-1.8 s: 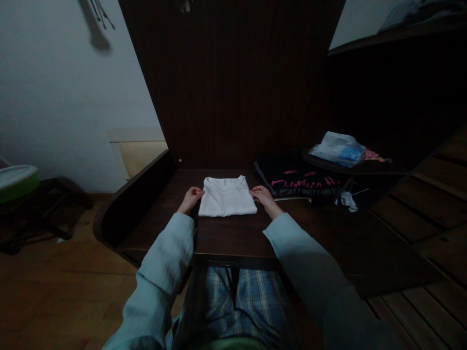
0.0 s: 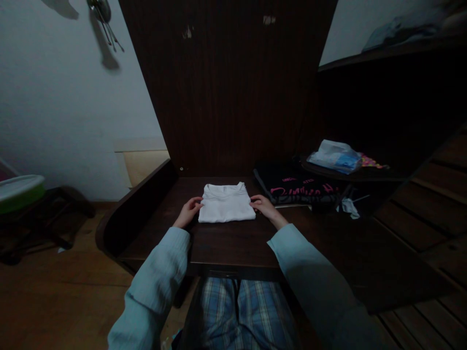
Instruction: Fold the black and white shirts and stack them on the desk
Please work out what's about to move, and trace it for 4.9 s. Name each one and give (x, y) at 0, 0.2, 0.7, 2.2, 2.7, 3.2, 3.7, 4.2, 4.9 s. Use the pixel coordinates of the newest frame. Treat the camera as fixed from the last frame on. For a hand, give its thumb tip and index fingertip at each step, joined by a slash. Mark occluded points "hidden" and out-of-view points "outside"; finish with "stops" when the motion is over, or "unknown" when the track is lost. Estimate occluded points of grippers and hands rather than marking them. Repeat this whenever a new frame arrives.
white folded T-shirt: (226, 203) (226, 202) (226, 202) (225, 200) (225, 200) (226, 201) (226, 213) (230, 230) (230, 229)
left hand: (204, 204)/(203, 200) (202, 204)/(200, 199) (203, 207)/(204, 201) (203, 205)/(200, 203) (202, 213)/(201, 204) (200, 207)/(200, 207) (199, 213)/(202, 218) (200, 214)/(204, 219) (207, 203)/(205, 204)
right hand: (248, 204)/(251, 200) (250, 202)/(252, 198) (251, 207)/(250, 203) (251, 206)/(252, 205) (250, 212)/(249, 203) (250, 203)/(249, 201) (248, 201)/(250, 211) (250, 206)/(250, 208) (246, 198)/(246, 199)

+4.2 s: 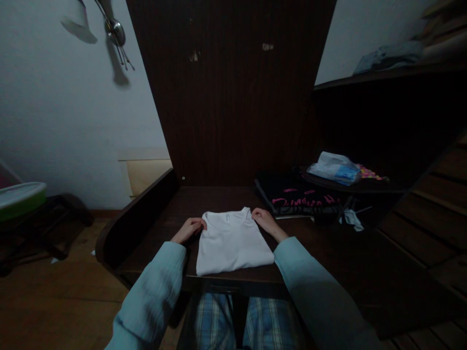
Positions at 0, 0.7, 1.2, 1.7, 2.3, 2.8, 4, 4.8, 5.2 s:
left hand: (202, 225)/(205, 230) (209, 213)/(207, 214) (203, 210)/(203, 217) (210, 211)/(208, 214) (204, 217)/(207, 215) (206, 208)/(204, 213) (207, 212)/(206, 210) (203, 209)/(204, 204) (208, 214)/(211, 213)
right hand: (252, 216)/(253, 219) (248, 208)/(248, 210) (249, 211)/(252, 210) (249, 213)/(250, 213) (248, 212)/(247, 214) (250, 212)/(248, 212) (251, 210)/(252, 212) (251, 212)/(251, 210) (250, 213)/(244, 211)

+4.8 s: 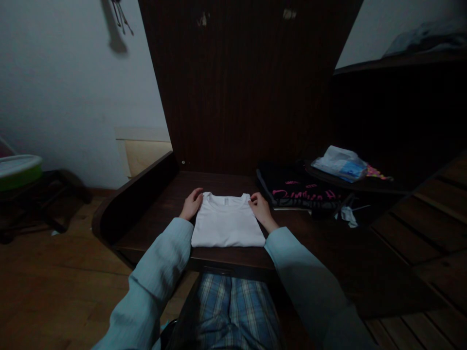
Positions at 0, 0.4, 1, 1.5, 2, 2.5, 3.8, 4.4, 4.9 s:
white folded T-shirt: (227, 221) (227, 222) (227, 223) (227, 222) (226, 225) (234, 237) (294, 174) (292, 174) (274, 174)
left hand: (201, 195)/(203, 190) (207, 200)/(210, 199) (209, 199)/(213, 193) (200, 194)/(191, 185) (211, 216)/(205, 200) (217, 232)/(221, 215) (278, 209)/(285, 184) (279, 202)/(290, 185) (257, 206)/(263, 186)
right hand: (250, 201)/(250, 200) (249, 202)/(243, 200) (239, 204)/(239, 193) (249, 200)/(253, 190) (242, 215)/(249, 220) (258, 233)/(253, 222) (308, 182)/(308, 176) (307, 184)/(305, 178) (288, 182)/(285, 175)

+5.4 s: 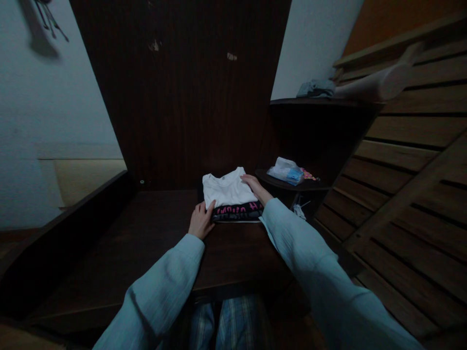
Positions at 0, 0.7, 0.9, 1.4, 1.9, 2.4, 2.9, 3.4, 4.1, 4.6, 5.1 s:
left hand: (211, 223)/(215, 201) (213, 220)/(209, 198) (213, 215)/(211, 200) (223, 191)/(222, 193) (228, 199)/(222, 191) (224, 226)/(216, 197) (224, 218)/(219, 194) (182, 214)/(178, 202) (180, 233)/(176, 222) stops
right hand: (240, 179)/(239, 178) (250, 185)/(246, 183) (234, 175)/(236, 166) (230, 191)/(241, 184) (232, 191)/(242, 183) (230, 223)/(232, 204) (241, 216)/(238, 197) (233, 212)/(231, 199) (181, 236)/(183, 222) unknown

